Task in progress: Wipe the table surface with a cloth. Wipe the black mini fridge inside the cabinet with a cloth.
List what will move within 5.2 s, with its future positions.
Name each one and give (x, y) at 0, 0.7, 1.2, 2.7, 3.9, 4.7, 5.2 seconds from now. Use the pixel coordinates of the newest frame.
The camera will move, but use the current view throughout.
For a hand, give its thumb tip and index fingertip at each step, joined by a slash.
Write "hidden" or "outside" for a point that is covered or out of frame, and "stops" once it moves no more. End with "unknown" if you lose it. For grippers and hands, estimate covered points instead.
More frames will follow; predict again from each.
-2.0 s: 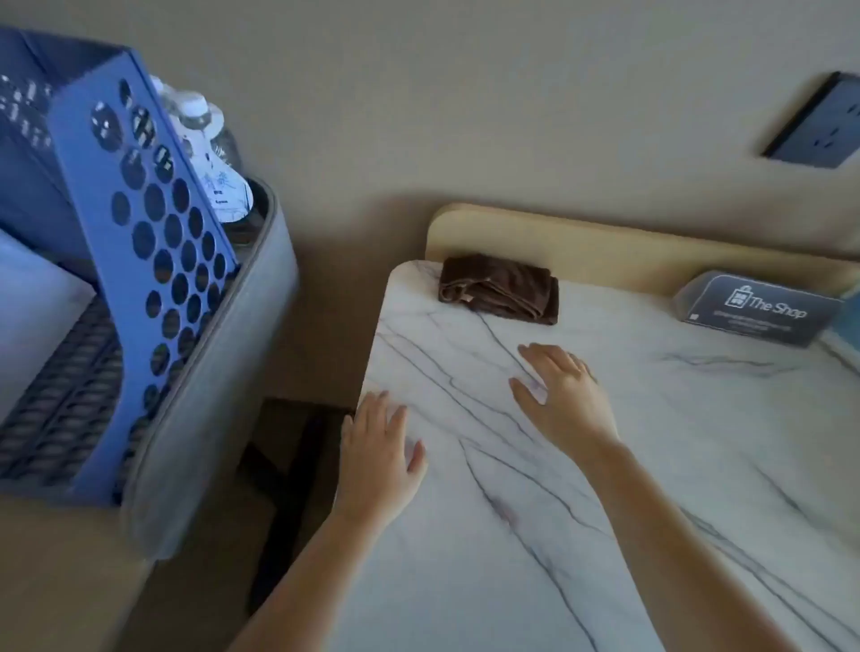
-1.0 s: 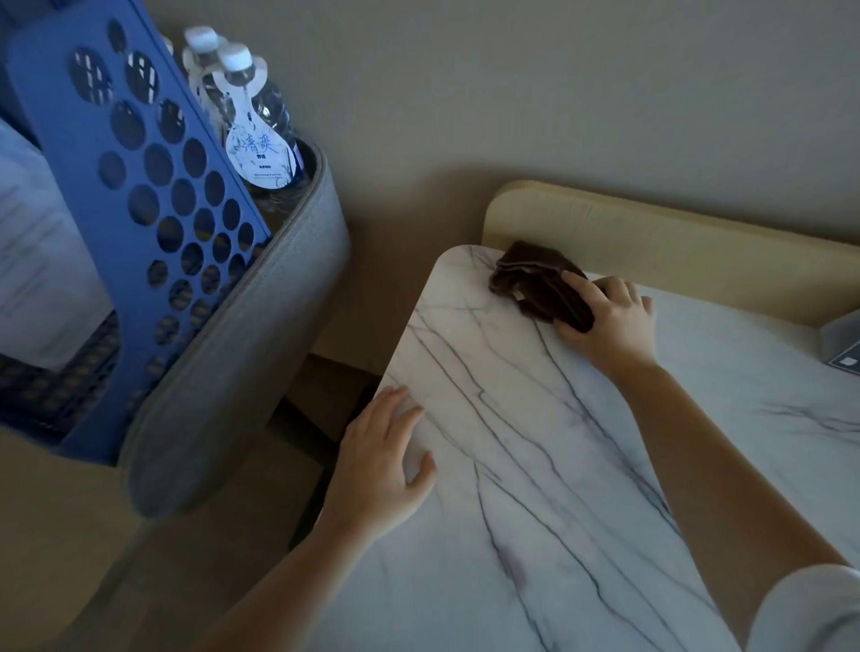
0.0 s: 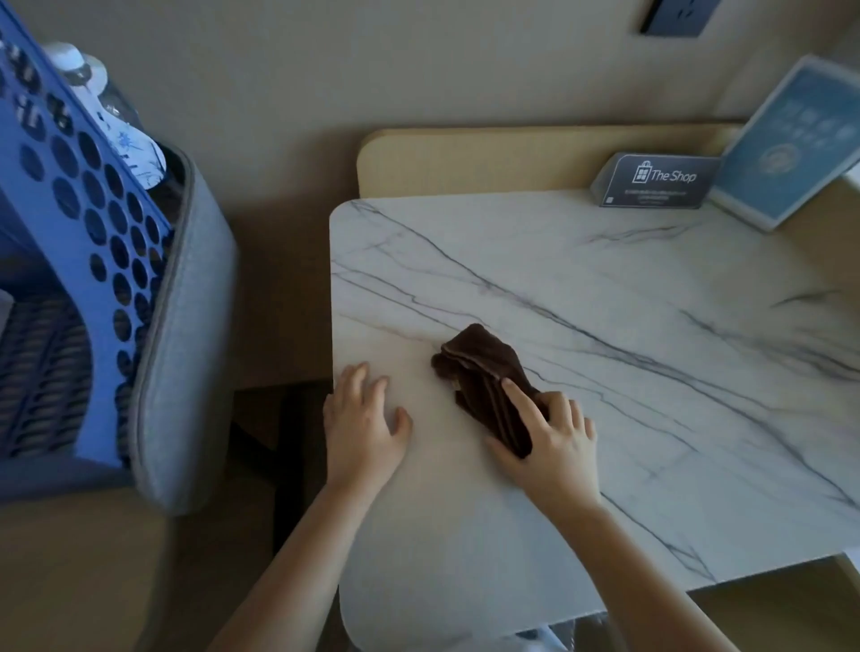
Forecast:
dark brown cloth: (492, 390) (494, 429) (494, 444) hidden outside (722, 582) (688, 511)
left hand: (399, 410)/(384, 389) (397, 423)/(389, 395) (396, 426)/(389, 404) outside outside (645, 558)/(638, 534) (636, 532)/(638, 514)
right hand: (491, 433)/(509, 383) (443, 383)/(449, 336) (460, 396)/(453, 351) outside outside (704, 540)/(725, 523) (686, 495)/(710, 491)

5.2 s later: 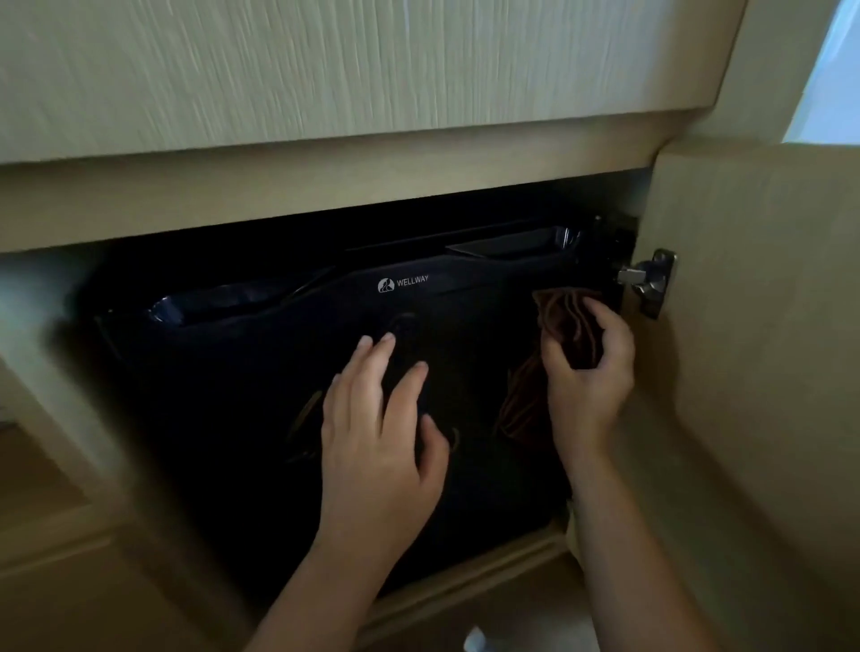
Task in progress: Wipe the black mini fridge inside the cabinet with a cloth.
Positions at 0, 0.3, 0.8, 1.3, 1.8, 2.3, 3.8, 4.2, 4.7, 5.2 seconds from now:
dark brown cloth: (554, 352) (532, 354) (503, 356) (523, 360) (508, 328) (515, 321) (386, 380) (413, 348) (406, 347) (347, 377)
left hand: (423, 412)/(417, 364) (367, 417)/(363, 367) (257, 402)/(162, 340) (274, 405)/(164, 336) (391, 359)/(355, 279) (434, 335)/(416, 256) (254, 407)/(122, 336) (239, 423)/(128, 337) (226, 425)/(120, 337) (196, 462)/(129, 382)
right hand: (548, 335)/(582, 300) (514, 328)/(550, 302) (489, 339)/(516, 307) (509, 351)/(535, 314) (501, 302)/(525, 268) (508, 310)/(522, 270) (375, 369)/(373, 322) (397, 323)/(418, 286) (386, 327)/(407, 302) (324, 358)/(342, 325)

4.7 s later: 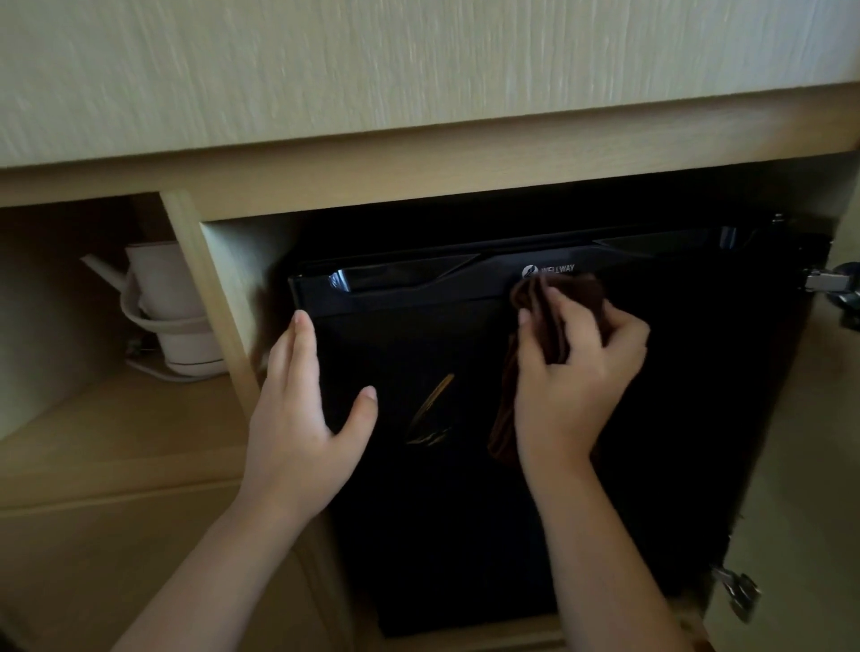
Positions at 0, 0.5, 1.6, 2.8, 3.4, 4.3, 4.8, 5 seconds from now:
dark brown cloth: (544, 339) (483, 361) (335, 413) (501, 436) (487, 421) (465, 437) (503, 439) (630, 450)
left hand: (378, 385)/(306, 298) (347, 416)/(307, 337) (237, 436)/(223, 353) (382, 474)/(325, 393) (373, 474)/(328, 391) (395, 477)/(328, 392) (426, 452)/(334, 374) (446, 452)/(342, 372)
right hand: (526, 316)/(549, 293) (462, 341)/(483, 309) (317, 428)/(308, 393) (502, 397)/(519, 370) (470, 388)/(484, 370) (455, 415)/(461, 384) (486, 422)/(496, 388) (639, 396)/(661, 381)

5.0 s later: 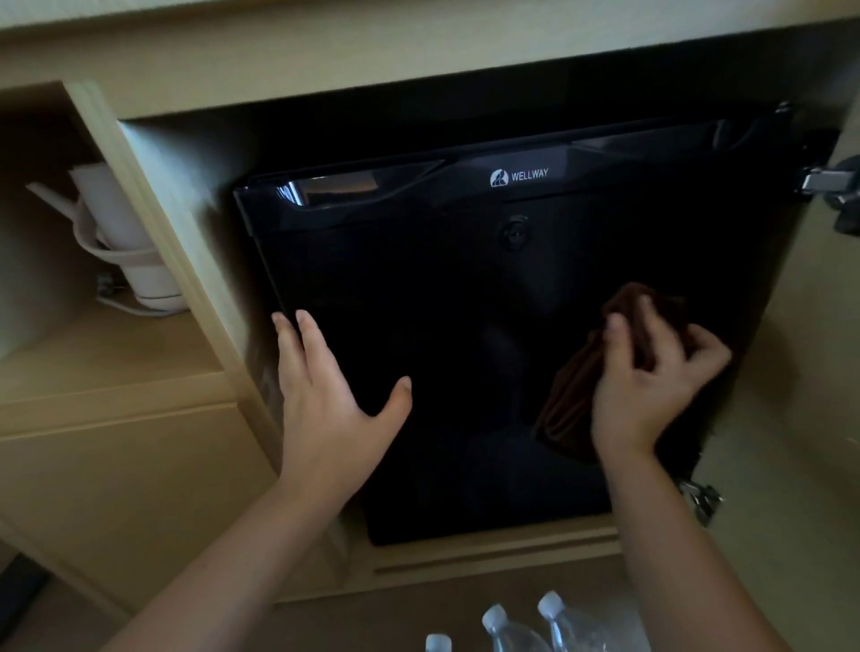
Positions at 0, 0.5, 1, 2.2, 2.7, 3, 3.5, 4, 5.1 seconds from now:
dark brown cloth: (602, 370) (563, 363) (640, 308) (554, 387) (526, 382) (639, 457) (625, 468) (633, 442) (447, 455)
left hand: (412, 373)/(301, 295) (486, 346)/(424, 258) (538, 305)/(505, 203) (439, 402)/(326, 356) (444, 408)/(340, 360) (526, 464)/(450, 395) (521, 482)/(454, 406) (408, 463)/(322, 418) (389, 470)/(320, 410)
right hand: (614, 315)/(639, 300) (549, 344)/(562, 316) (687, 238)/(711, 232) (542, 366)/(557, 337) (510, 368)/(527, 332) (652, 412)/(678, 395) (670, 416)/(687, 411) (674, 390)/(698, 383) (445, 435)/(454, 399)

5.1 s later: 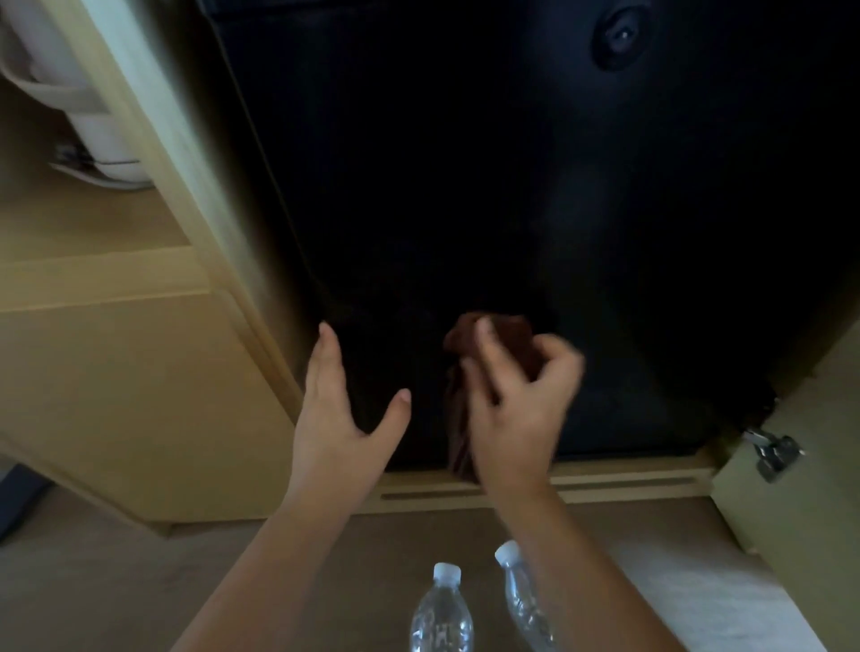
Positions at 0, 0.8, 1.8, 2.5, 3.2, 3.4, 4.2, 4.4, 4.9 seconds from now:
dark brown cloth: (478, 376) (380, 371) (557, 421) (556, 408) (613, 413) (644, 379) (558, 397) (530, 395) (552, 401)
left hand: (406, 390)/(323, 312) (321, 419)/(273, 356) (417, 426)/(339, 366) (444, 427)/(349, 363) (452, 424)/(353, 364) (453, 413)/(348, 361) (446, 417)/(347, 361) (446, 415)/(346, 362) (446, 423)/(346, 360)
right hand: (477, 353)/(493, 309) (373, 375)/(350, 338) (558, 397)/(564, 362) (555, 380)/(572, 343) (659, 363)/(723, 345) (687, 332)/(730, 320) (595, 349)/(631, 344) (545, 353)/(585, 340) (565, 362)/(598, 349)

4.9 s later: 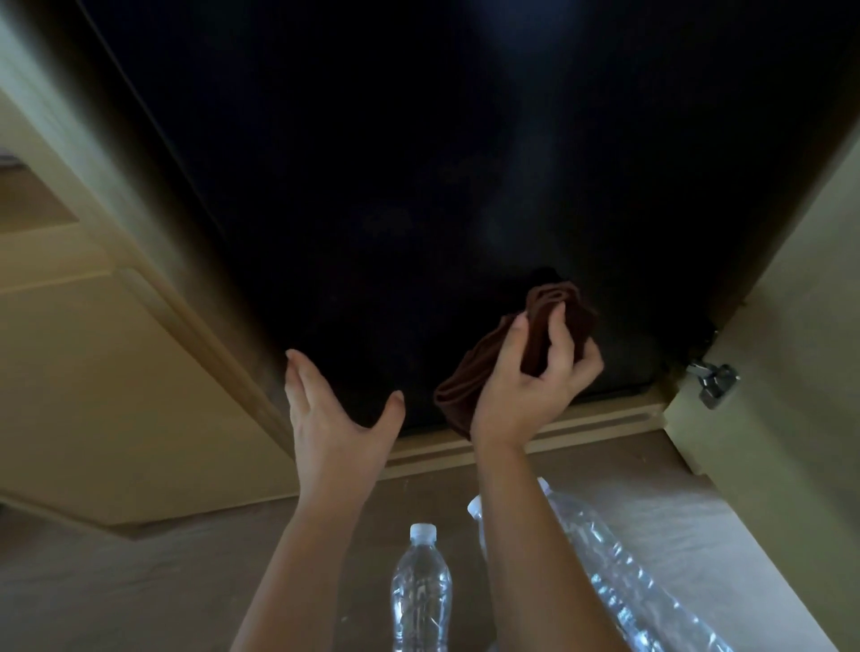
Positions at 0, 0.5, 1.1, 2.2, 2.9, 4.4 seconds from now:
dark brown cloth: (503, 355) (449, 243) (442, 219) (280, 256) (347, 401) (482, 417)
left hand: (400, 388)/(290, 337) (328, 345)/(251, 288) (304, 317)/(234, 253) (202, 408)/(155, 330) (264, 443)/(229, 383) (391, 422)/(308, 367)
right hand: (512, 315)/(543, 299) (423, 212)/(450, 178) (412, 193)/(459, 149) (248, 218)/(251, 181) (331, 382)/(339, 356) (516, 370)/(528, 360)

